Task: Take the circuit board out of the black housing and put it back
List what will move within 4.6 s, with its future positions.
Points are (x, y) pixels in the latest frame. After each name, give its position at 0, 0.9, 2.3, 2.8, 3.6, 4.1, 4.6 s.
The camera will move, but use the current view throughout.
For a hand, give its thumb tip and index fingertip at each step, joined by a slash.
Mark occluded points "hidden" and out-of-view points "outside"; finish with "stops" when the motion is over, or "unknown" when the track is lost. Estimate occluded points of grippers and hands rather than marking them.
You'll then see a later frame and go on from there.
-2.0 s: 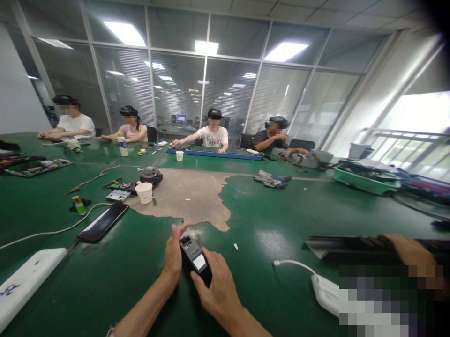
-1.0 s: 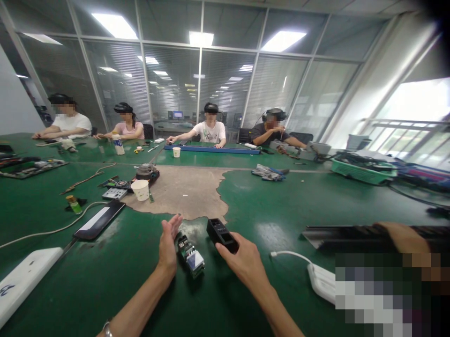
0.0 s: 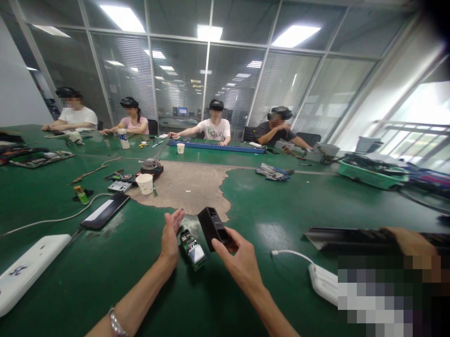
black plastic housing: (215, 230) (192, 249) (221, 243) (216, 242) (189, 250) (190, 247) (221, 237)
right hand: (217, 240)/(217, 230) (195, 264)/(199, 242) (222, 252)/(226, 244) (217, 254)/(220, 240) (189, 268)/(194, 246) (190, 260)/(192, 252) (222, 246)/(225, 240)

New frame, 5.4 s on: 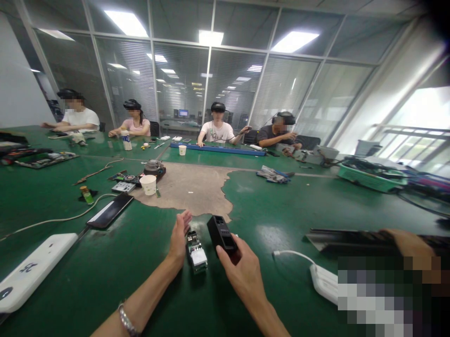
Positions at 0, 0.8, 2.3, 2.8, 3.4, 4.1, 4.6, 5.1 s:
black plastic housing: (222, 238) (195, 249) (220, 246) (215, 243) (195, 246) (195, 251) (217, 239) (219, 247)
left hand: (178, 215)/(190, 211) (178, 214)/(187, 213) (183, 217)/(188, 221) (178, 215)/(186, 218) (179, 213)/(187, 215) stops
right hand: (223, 247)/(226, 235) (197, 261)/(202, 243) (218, 256)/(227, 241) (216, 255)/(219, 244) (197, 262)/(200, 249) (194, 263)/(198, 253) (218, 249)/(221, 241) (219, 258)/(225, 245)

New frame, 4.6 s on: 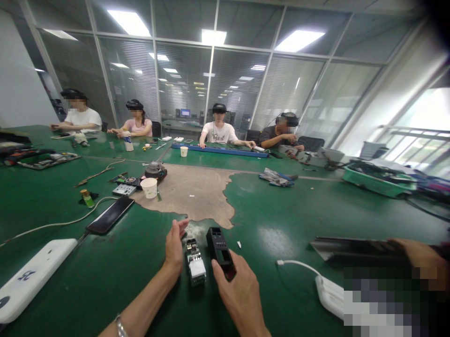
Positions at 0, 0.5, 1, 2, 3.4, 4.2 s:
black plastic housing: (219, 250) (220, 257) (209, 252) (193, 264) (226, 264) (196, 260)
left hand: (176, 221)/(189, 221) (182, 228)/(189, 221) (173, 222)/(186, 218) (176, 222)/(190, 222) (175, 222)/(191, 221) (173, 220)/(190, 224)
right hand: (220, 261)/(223, 252) (221, 269)/(228, 255) (210, 269)/(219, 252) (193, 286)/(201, 261) (227, 282)/(236, 259) (199, 288)/(208, 256)

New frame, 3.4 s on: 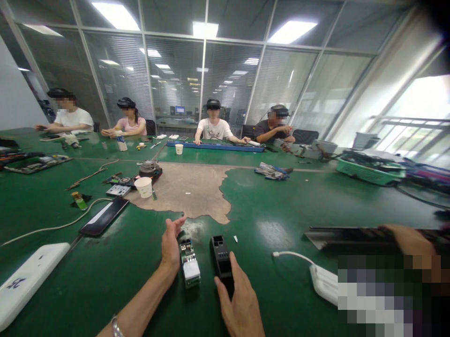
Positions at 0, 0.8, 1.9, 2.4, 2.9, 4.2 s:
black plastic housing: (221, 259) (190, 257) (185, 262) (186, 261) (192, 246) (201, 251)
left hand: (169, 220)/(185, 219) (166, 219)/(185, 221) (161, 217)/(181, 219) (167, 218)/(184, 222) stops
right hand: (223, 277)/(231, 254) (194, 284)/(203, 252) (190, 286)/(194, 254) (190, 282)/(195, 254) (193, 267)/(205, 240) (204, 270)/(213, 245)

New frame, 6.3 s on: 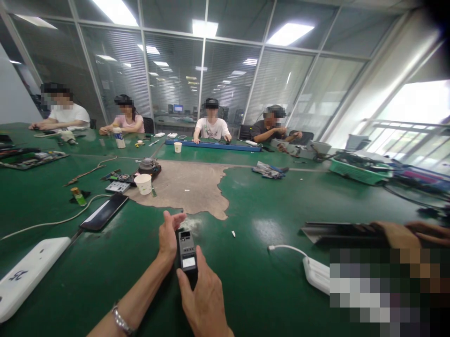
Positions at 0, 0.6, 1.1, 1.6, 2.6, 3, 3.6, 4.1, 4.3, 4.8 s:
black plastic housing: (186, 254) (221, 245) (224, 255) (198, 252) (184, 246) (184, 255) (187, 245) (219, 243) (221, 251) (220, 252)
right hand: (185, 270)/(197, 247) (222, 259)/(231, 241) (226, 268)/(234, 248) (201, 274)/(210, 249) (184, 265)/(190, 241) (185, 277)/(193, 248) (187, 266)/(197, 239) (220, 256)/(229, 238) (222, 261)/(229, 243) (221, 263)/(228, 243)

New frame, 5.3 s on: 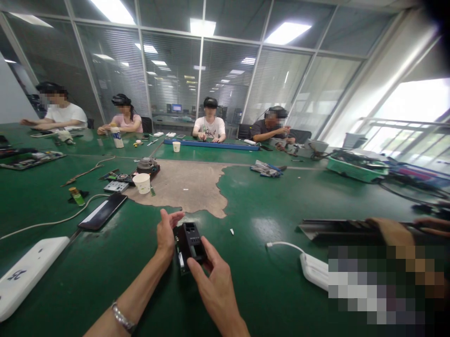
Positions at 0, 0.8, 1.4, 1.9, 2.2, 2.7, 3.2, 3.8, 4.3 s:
black plastic housing: (193, 244) (184, 251) (184, 252) (205, 234) (221, 246) (221, 248) (206, 244) (185, 244) (185, 251)
right hand: (194, 259)/(201, 236) (185, 270)/(192, 241) (184, 269)/(192, 244) (204, 251)/(215, 228) (221, 255)/(229, 238) (221, 262)/(230, 240) (210, 260)/(216, 238) (187, 263)/(192, 235) (184, 279)/(195, 246)

